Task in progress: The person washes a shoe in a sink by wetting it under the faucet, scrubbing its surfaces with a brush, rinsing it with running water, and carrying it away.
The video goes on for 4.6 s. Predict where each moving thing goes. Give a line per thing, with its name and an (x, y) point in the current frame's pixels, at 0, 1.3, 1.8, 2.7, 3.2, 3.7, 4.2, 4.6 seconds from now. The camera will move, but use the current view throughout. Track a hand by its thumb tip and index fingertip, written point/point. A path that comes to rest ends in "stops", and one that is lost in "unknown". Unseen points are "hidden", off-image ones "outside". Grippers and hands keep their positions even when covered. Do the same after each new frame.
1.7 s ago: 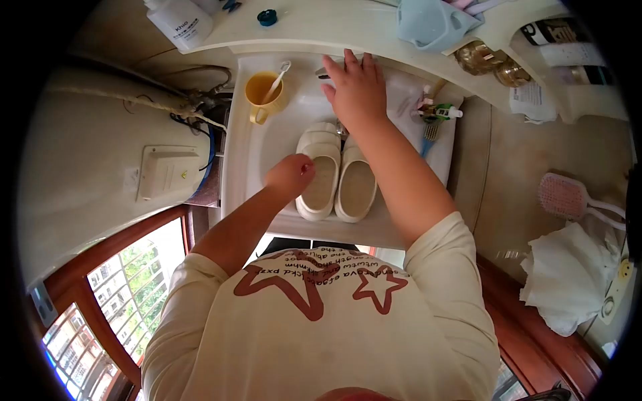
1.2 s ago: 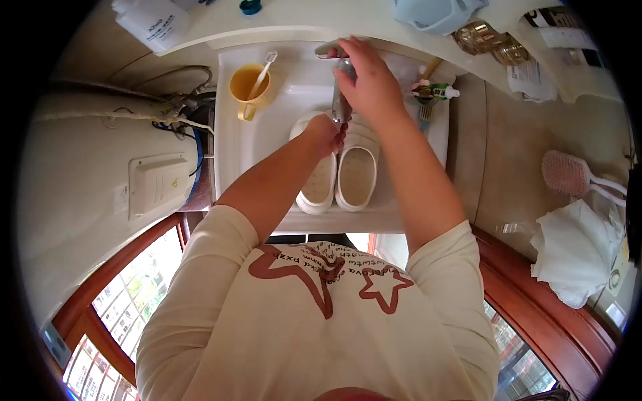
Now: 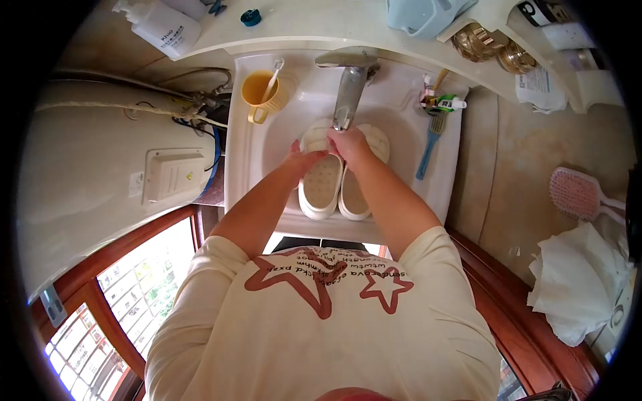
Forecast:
white clog shoe: (319, 170) (331, 162) (353, 150) (339, 163) (326, 167) (317, 173) (310, 161) (307, 145)
blue scrub brush: (430, 145) (430, 145) (430, 145) (430, 145) (433, 143) (428, 157) (389, 179) (389, 161)
left hand: (324, 154)/(297, 145) (317, 128)/(329, 139) (332, 125)/(324, 150) (330, 133)/(335, 143) (312, 150)/(314, 153) (309, 161)/(295, 139) (309, 170)/(293, 141) (305, 175)/(293, 148)
right hand: (326, 129)/(328, 133) (348, 148)/(350, 137) (371, 134)/(374, 129) (347, 193)/(351, 167) (426, 160)/(439, 152) (417, 179)/(414, 182) (388, 208)/(393, 204) (396, 196)/(400, 186)

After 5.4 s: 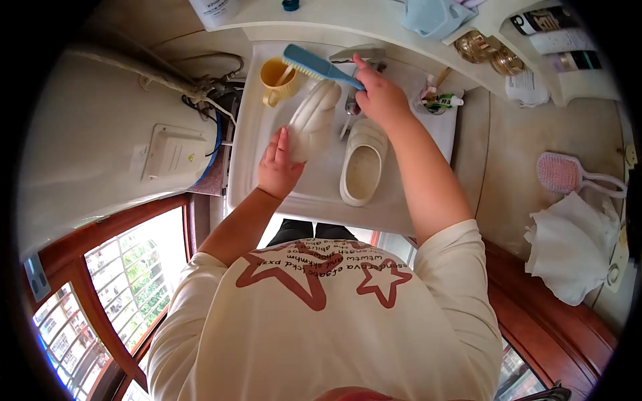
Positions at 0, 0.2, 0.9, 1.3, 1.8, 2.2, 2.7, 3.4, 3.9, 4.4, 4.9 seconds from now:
white clog shoe: (312, 122) (306, 120) (302, 128) (299, 121) (326, 90) (322, 94) (304, 163) (285, 181) (280, 179) (268, 172) (281, 173)
blue scrub brush: (326, 70) (336, 69) (395, 17) (380, 18) (369, 22) (354, 57) (334, 139) (307, 150) (294, 164) (311, 162) (293, 162)
left hand: (301, 161)/(285, 127) (296, 160)/(276, 127) (286, 139)/(270, 109) (282, 137)/(265, 103) (315, 92)/(294, 64) (310, 99)/(290, 67) (275, 177)/(281, 136) (275, 183)/(277, 159) (268, 180)/(269, 160) (279, 180)/(273, 188) (275, 160)/(288, 157)
right hand: (362, 92)/(360, 83) (372, 96)/(368, 83) (429, 59)/(420, 35) (418, 65)/(406, 38) (417, 67)/(395, 43) (415, 99)/(390, 71) (383, 169)/(360, 149) (330, 175)/(320, 160) (322, 186)/(313, 169) (323, 182)/(317, 166) (309, 186)/(301, 170)

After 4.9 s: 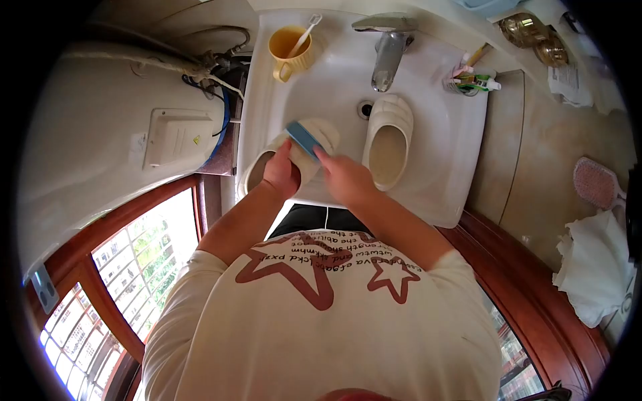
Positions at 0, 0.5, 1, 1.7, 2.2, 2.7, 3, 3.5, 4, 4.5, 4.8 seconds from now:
blue scrub brush: (310, 146) (304, 133) (323, 152) (310, 130) (323, 128) (323, 131) (323, 127) (317, 123) (315, 122) (321, 131) (310, 141)
right hand: (327, 170)/(318, 152) (322, 155)/(312, 137) (340, 176)/(327, 155) (325, 156)/(315, 137) (338, 151)/(332, 132) (335, 148)/(328, 129) (339, 149)/(331, 128) (335, 142)/(325, 122) (332, 138)/(323, 123) (334, 146)/(326, 129) (329, 164)/(320, 145)

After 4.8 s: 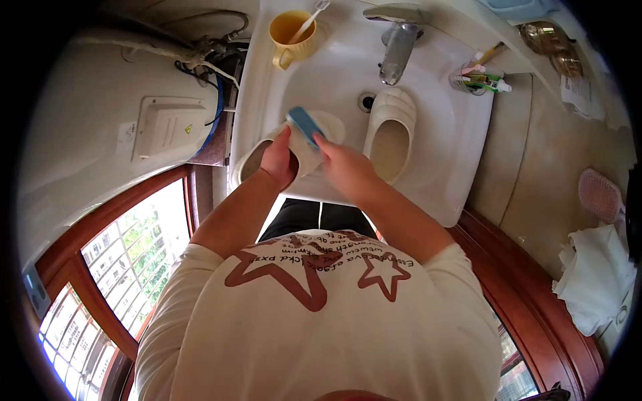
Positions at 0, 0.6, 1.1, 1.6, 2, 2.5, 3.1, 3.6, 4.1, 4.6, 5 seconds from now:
white clog shoe: (296, 148) (296, 146) (294, 148) (296, 146) (297, 145) (296, 146) (298, 162) (304, 161) (304, 164) (294, 166) (294, 168)
blue scrub brush: (310, 132) (318, 163) (335, 156) (346, 157) (326, 155) (341, 154) (323, 139) (355, 130) (358, 132) (316, 145) (262, 161)
left hand: (286, 127)/(305, 125) (279, 124)/(301, 124) (283, 125)/(306, 124) (283, 122)/(308, 122) (284, 123)/(308, 122) (299, 134)/(311, 133) (324, 174)/(325, 157) (323, 173)/(323, 158) (324, 176)/(323, 159) (323, 172)/(326, 161) (323, 173)/(329, 166)
right hand: (329, 158)/(320, 137) (335, 192)/(327, 167) (351, 184)/(342, 162) (358, 185)/(350, 166) (344, 179)/(333, 161) (362, 177)/(349, 158) (353, 155)/(331, 139) (380, 145)/(363, 131) (375, 143)/(356, 132) (352, 149)/(327, 146) (291, 156)/(274, 157)

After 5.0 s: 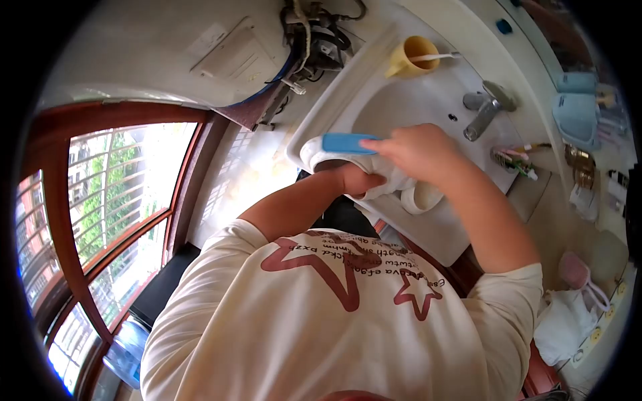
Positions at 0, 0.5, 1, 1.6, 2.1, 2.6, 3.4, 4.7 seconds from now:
white clog shoe: (357, 164) (361, 165) (364, 163) (361, 163) (361, 162) (358, 159) (362, 162) (387, 148)
blue scrub brush: (356, 144) (360, 136) (378, 138) (337, 131) (356, 142) (399, 154) (400, 161) (409, 170)
left hand: (385, 180)/(386, 177) (385, 180)/(390, 168) (384, 184)/(385, 175) (383, 187)/(387, 171) (383, 183)/(393, 170) (383, 182)/(382, 177) (379, 182)/(374, 173) (405, 150)/(395, 155)
right hand: (388, 154)/(367, 147) (393, 145)/(370, 137) (406, 150)/(385, 142) (363, 134)/(351, 129) (390, 150)/(369, 145) (414, 172)/(399, 160) (408, 190)/(406, 171) (409, 191)/(410, 177)

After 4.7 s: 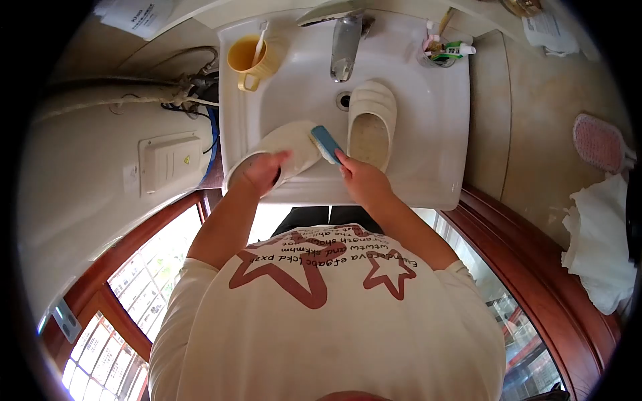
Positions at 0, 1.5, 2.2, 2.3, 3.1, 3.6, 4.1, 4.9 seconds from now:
white clog shoe: (282, 153) (296, 155) (298, 153) (298, 154) (301, 156) (303, 155) (296, 158) (273, 161)
blue scrub brush: (330, 148) (305, 141) (349, 151) (336, 139) (340, 146) (353, 160) (355, 145) (324, 158)
left hand: (293, 144)/(301, 149) (284, 133)/(301, 133) (282, 135)/(299, 134) (284, 135)/(301, 136) (287, 135)/(303, 136) (288, 135)/(304, 136) (279, 198)/(279, 186) (256, 200)/(254, 189)
right hand: (343, 168)/(338, 153) (323, 168)/(313, 140) (360, 178)/(356, 154) (352, 164)/(346, 142) (360, 173)/(349, 152) (368, 183)/(360, 163) (368, 168)/(363, 150) (341, 185)/(330, 163)

